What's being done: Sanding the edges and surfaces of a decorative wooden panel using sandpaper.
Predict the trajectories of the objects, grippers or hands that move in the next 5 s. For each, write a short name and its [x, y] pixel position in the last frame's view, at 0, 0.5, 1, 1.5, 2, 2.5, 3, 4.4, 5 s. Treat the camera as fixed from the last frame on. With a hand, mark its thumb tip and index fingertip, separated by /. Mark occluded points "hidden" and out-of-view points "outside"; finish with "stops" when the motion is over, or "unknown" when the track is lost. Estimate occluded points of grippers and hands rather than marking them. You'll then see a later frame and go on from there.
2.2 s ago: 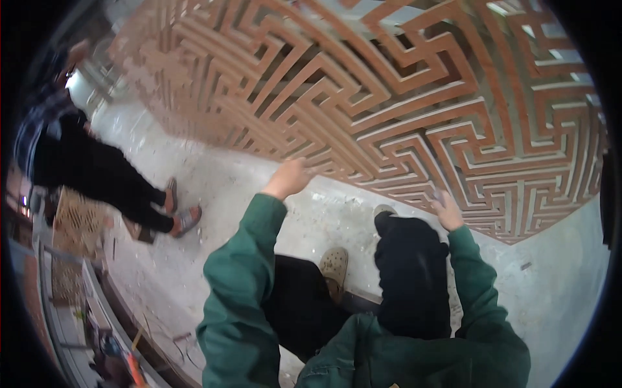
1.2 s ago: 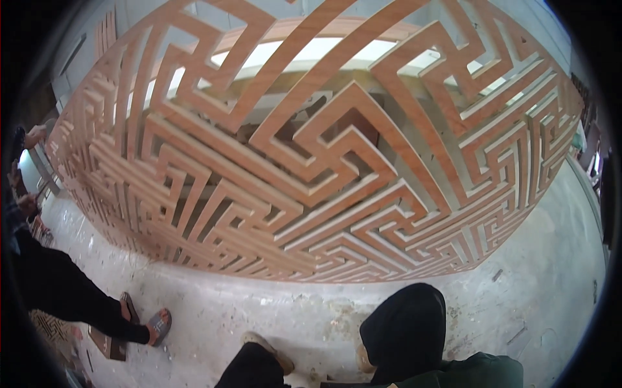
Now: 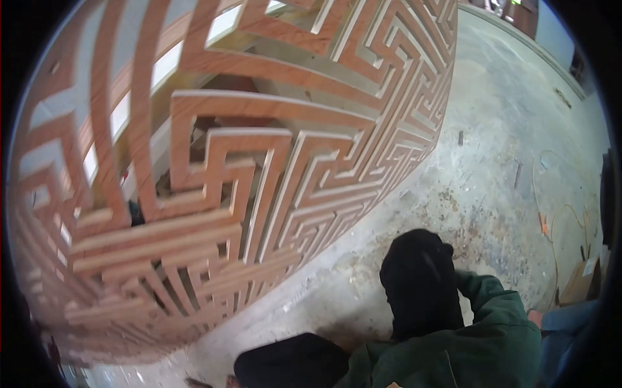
small folded piece of sandpaper: hidden [408, 141] [321, 191] [260, 202] [248, 174] [244, 186] [247, 178] [247, 184] [242, 191]
thin grey sanding strip: hidden hidden hidden [99, 274] [106, 265] [108, 264] hidden hidden hidden
left hand: [271, 343]/[274, 347] [155, 355]/[152, 339] [132, 250]/[117, 255] [112, 250]/[99, 271] [115, 244]/[114, 254] [118, 238]/[117, 251] [114, 244]/[109, 255] [121, 222]/[138, 220] [124, 221]/[137, 221]
right hand: [455, 251]/[458, 255] [407, 147]/[398, 148] [328, 194]/[320, 185] [268, 209]/[256, 195] [255, 181]/[252, 167] [246, 198]/[249, 184] [248, 193]/[246, 177] [241, 182]/[254, 176] [242, 192]/[253, 185]

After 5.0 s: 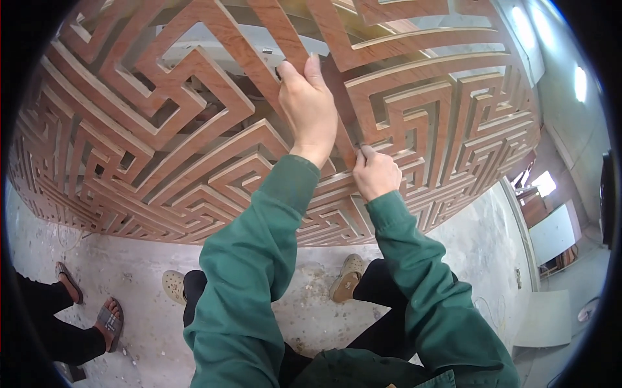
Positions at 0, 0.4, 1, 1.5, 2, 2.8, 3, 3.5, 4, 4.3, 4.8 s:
thin grey sanding strip: hidden [321, 63] [311, 60] [305, 55] hidden hidden hidden hidden hidden hidden hidden
left hand: [312, 57]/[303, 71] [313, 58]/[303, 72] [311, 59]/[299, 73] [305, 60]/[291, 69] [299, 59]/[287, 81] [302, 58]/[291, 81] [302, 59]/[291, 77] [307, 56]/[293, 69] [309, 56]/[299, 75] stops
right hand: [366, 151]/[369, 155] [373, 154]/[375, 152] [369, 160]/[371, 157] [372, 158]/[369, 153] [357, 169]/[355, 149] [362, 165]/[360, 159] [362, 167]/[358, 154] [364, 169]/[356, 150] [371, 173]/[364, 151] [367, 168]/[365, 159] [370, 163]/[370, 150]

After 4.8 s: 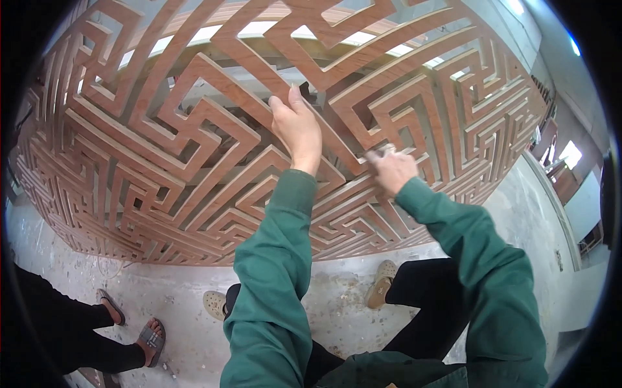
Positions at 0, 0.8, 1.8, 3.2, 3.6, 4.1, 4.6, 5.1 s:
small folded piece of sandpaper: [376, 153] [349, 166] [346, 159] [349, 159] [342, 158] [347, 155] [346, 161] [328, 139]
left hand: [292, 86]/[289, 101] [276, 89]/[280, 104] [275, 90]/[274, 106] [271, 92]/[267, 104] [272, 90]/[268, 102] [276, 90]/[271, 102] [278, 89]/[274, 105] [281, 89]/[280, 110]
right hand: [376, 168]/[374, 156] [348, 174]/[350, 160] [341, 162]/[341, 153] [345, 163]/[345, 163] [339, 164]/[341, 161] [352, 158]/[344, 159] [348, 164]/[342, 168] [331, 146]/[325, 144]

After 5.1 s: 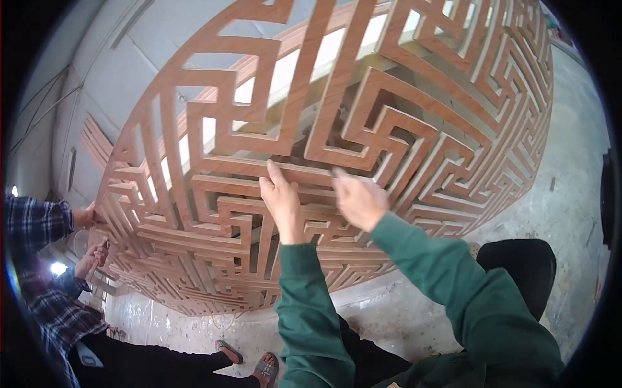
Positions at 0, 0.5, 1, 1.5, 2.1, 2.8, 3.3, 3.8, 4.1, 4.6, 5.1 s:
small folded piece of sandpaper: [336, 174] [274, 160] [321, 169] [337, 174] [301, 166] [214, 156] [212, 155] [238, 163] [231, 162] [242, 157] [236, 160]
left hand: [267, 162]/[281, 175] [208, 200]/[198, 202] [196, 188]/[206, 195] [199, 187]/[210, 196] [202, 187]/[211, 195] [203, 187]/[211, 198] stops
right hand: [339, 181]/[339, 177] [271, 172]/[279, 171] [315, 176]/[322, 178] [331, 183]/[333, 170] [293, 177]/[298, 169] [221, 167]/[227, 161] [216, 168]/[223, 162] [243, 171]/[247, 162] [235, 178]/[232, 162] [248, 175]/[240, 158] [242, 175]/[233, 159]

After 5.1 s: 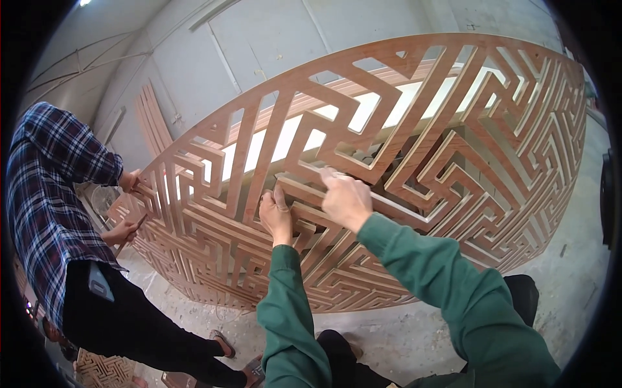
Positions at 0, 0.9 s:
small folded piece of sandpaper: [325, 173] [377, 197]
right hand: [327, 188]/[320, 171] [377, 222]/[375, 196]

